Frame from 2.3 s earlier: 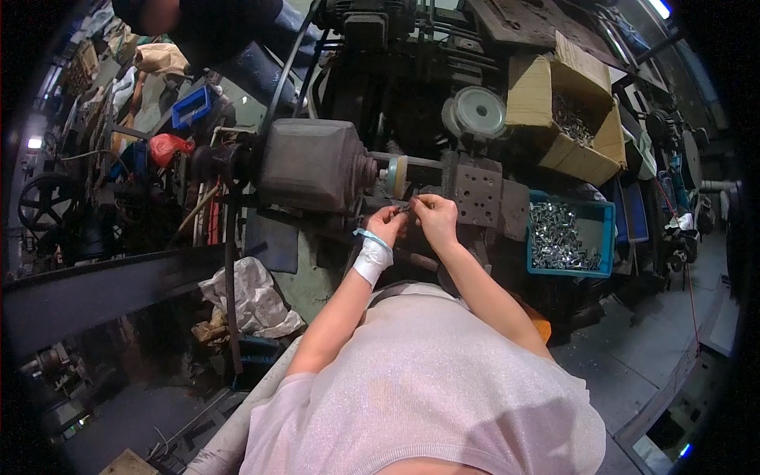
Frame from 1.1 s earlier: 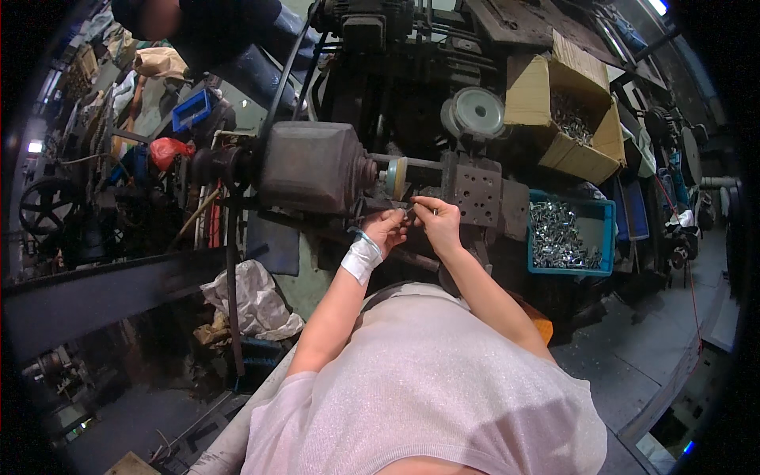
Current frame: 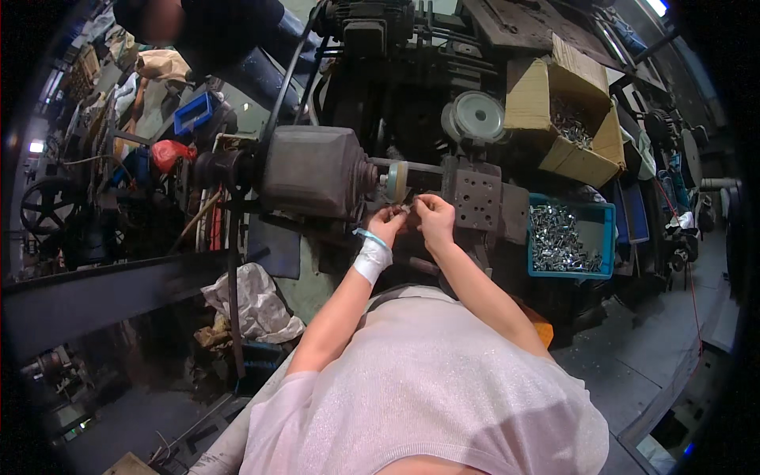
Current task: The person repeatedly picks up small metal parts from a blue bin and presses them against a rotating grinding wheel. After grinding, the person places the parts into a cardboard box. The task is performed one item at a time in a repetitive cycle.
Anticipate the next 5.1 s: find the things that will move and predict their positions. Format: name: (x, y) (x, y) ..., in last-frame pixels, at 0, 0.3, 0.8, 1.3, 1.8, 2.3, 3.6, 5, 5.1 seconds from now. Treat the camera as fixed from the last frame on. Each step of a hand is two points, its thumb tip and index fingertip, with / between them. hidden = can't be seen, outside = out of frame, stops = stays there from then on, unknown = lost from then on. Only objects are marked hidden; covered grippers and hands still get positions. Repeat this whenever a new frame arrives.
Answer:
small silver metal part: hidden (397, 230) (403, 222) (405, 217) (402, 206) (402, 205) (402, 206) (433, 246) (431, 245)
left hand: (401, 211)/(402, 209) (385, 221)/(397, 219) (400, 229)/(406, 220) (405, 223)/(407, 219) (400, 208)/(402, 207) (399, 207)/(403, 206) (402, 207)/(402, 204) (436, 255)/(435, 239) (434, 254)/(433, 237)
right hand: (418, 201)/(417, 198) (413, 219)/(414, 220) (410, 225)/(407, 221) (412, 211)/(414, 211) (412, 198)/(414, 197) (412, 199)/(413, 199) (412, 201)/(412, 197) (444, 244)/(441, 235) (442, 242)/(438, 233)

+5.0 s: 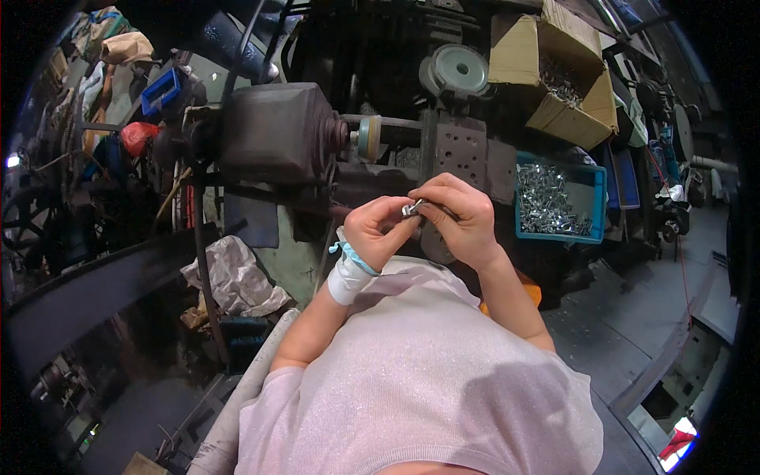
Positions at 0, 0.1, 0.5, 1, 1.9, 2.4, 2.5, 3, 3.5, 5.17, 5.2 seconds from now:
small silver metal part: (411, 209) (409, 208) (395, 190) (381, 165) (380, 165) (379, 166) (379, 165) (382, 173) (388, 202) (392, 215) (392, 215)
left hand: (415, 219)/(413, 201) (413, 217)/(411, 199) (398, 196)/(401, 193) (386, 168)/(388, 169) (384, 167)/(385, 166) (383, 164)/(385, 167) (383, 164)/(385, 168) (385, 178)/(387, 178) (392, 204)/(391, 197) (388, 212)/(406, 219) (388, 211)/(406, 218)
right hand: (424, 207)/(420, 196) (422, 205)/(416, 195) (403, 181)/(401, 176) (392, 156)/(393, 153) (390, 153)/(390, 150) (389, 153)/(389, 150) (388, 153)/(389, 150) (391, 164)/(392, 160) (401, 201)/(404, 192) (404, 209)/(410, 205) (405, 209)/(411, 204)

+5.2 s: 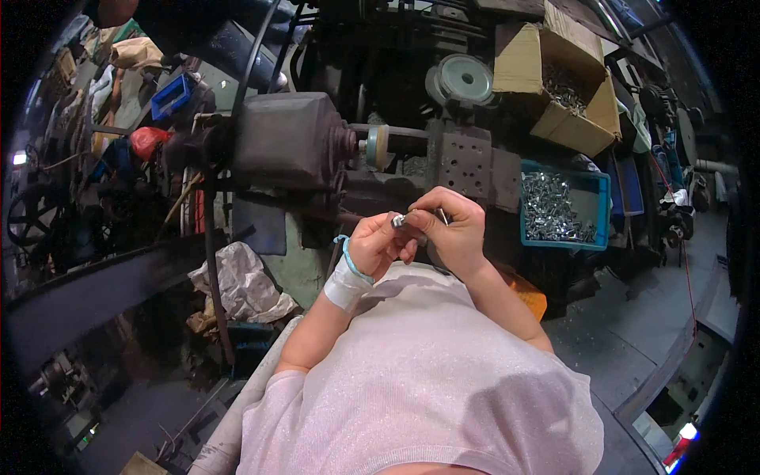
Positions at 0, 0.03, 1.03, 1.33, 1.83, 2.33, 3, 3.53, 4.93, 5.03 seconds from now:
small silver metal part: (399, 221) (399, 221) (386, 174) (386, 173) (386, 172) (390, 194) (509, 182) hidden hidden hidden
left hand: (395, 218)/(412, 225) (395, 218)/(412, 224) (389, 179)/(390, 178) (390, 176)/(392, 172) (388, 174)/(391, 174) (393, 200)/(395, 195) (395, 220)/(398, 219) (390, 219)/(394, 222) (414, 208)/(415, 210) (411, 209)/(412, 211)
right hand: (411, 215)/(417, 211) (411, 215)/(417, 211) (395, 165)/(399, 165) (394, 160)/(397, 161) (394, 160)/(396, 160) (405, 190)/(406, 188) (513, 160)/(509, 160) (575, 172)/(580, 173) (537, 188)/(548, 182) (537, 185)/(548, 180)

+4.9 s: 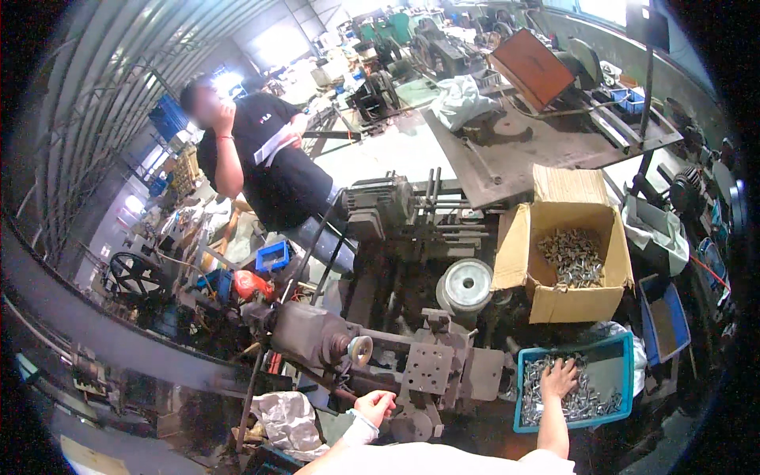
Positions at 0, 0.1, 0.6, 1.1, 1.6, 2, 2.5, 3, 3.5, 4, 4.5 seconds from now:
handful of silver metal parts: hidden hidden hidden hidden (562, 384) (573, 394) (408, 401) (346, 406) (361, 406) (351, 401) (361, 383)
small silver metal part: hidden hidden hidden hidden hidden hidden hidden hidden (337, 388) (365, 379) (372, 376)
left hand: (389, 394)/(393, 396) (390, 395)/(393, 396) (384, 395)/(389, 396) (387, 397)/(392, 398) (385, 397)/(390, 398) (383, 392)/(389, 393) (398, 377)/(418, 388) (351, 382)/(350, 390) (360, 385)/(365, 390) (355, 383)/(363, 385) (373, 380)/(375, 377)
right hand: (550, 370)/(564, 361) (550, 368)/(564, 359) (554, 374)/(562, 367) (548, 376)/(557, 371) (571, 365)/(570, 365) (582, 386)/(583, 376) (412, 382)/(412, 380) (337, 403)/(334, 400) (340, 389)/(341, 384) (370, 375)/(369, 372) (376, 372)/(377, 370)

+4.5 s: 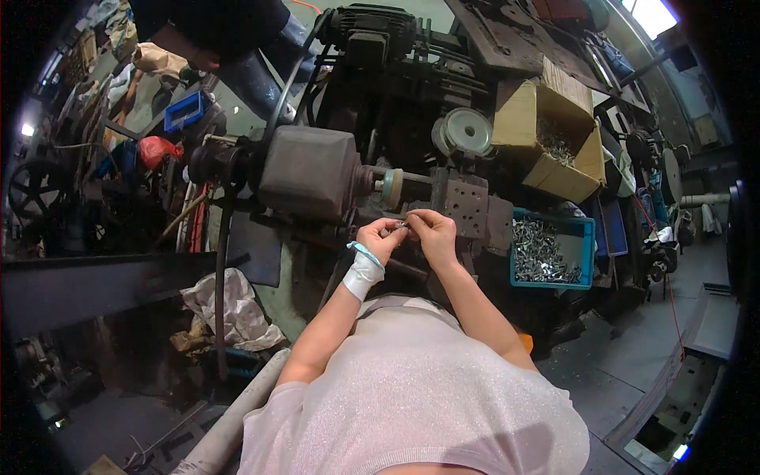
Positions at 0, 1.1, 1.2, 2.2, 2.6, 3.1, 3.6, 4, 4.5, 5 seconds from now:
small silver metal part: hidden hidden hidden hidden hidden hidden (396, 233) (404, 230) (400, 229) (393, 213)
left hand: (405, 228)/(403, 225) (395, 216)/(393, 216) (394, 217)/(393, 217) (395, 218)/(393, 218) (396, 213)/(394, 217) (375, 216)/(390, 225) (385, 223)/(395, 229) (403, 237)/(402, 233) (401, 235)/(400, 232) (394, 215)/(394, 218)
right hand: (411, 217)/(408, 215) (404, 204)/(403, 203) (404, 204)/(403, 203) (404, 206)/(404, 203) (403, 203)/(402, 201) (416, 213)/(414, 218) (407, 238)/(401, 234) (408, 233)/(406, 228) (406, 222)/(405, 221) (403, 205)/(403, 204)

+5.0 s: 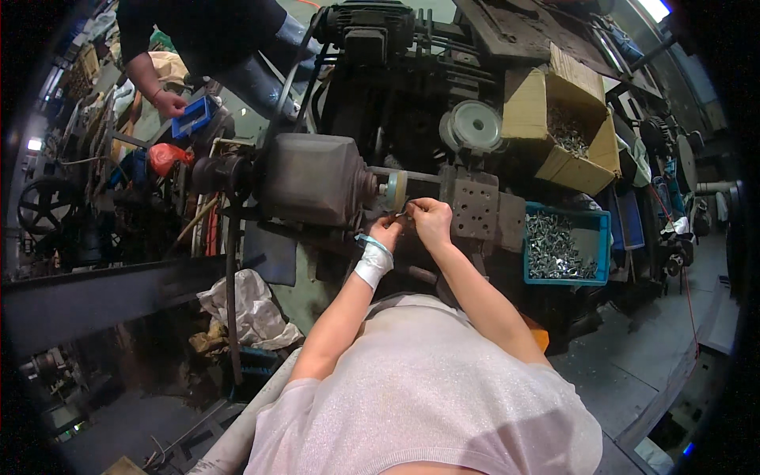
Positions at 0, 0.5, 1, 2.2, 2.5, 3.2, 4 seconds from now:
left hand: (402, 217)/(403, 220) (403, 216)/(403, 217) (401, 225)/(406, 231) (400, 217)/(402, 223) (382, 217)/(396, 223) (403, 231)/(401, 229) (400, 215)/(400, 215)
right hand: (411, 206)/(411, 205) (410, 203)/(411, 201) (415, 215)/(412, 211) (412, 208)/(410, 207) (406, 230)/(409, 232) (411, 219)/(411, 220) (410, 204)/(409, 203)

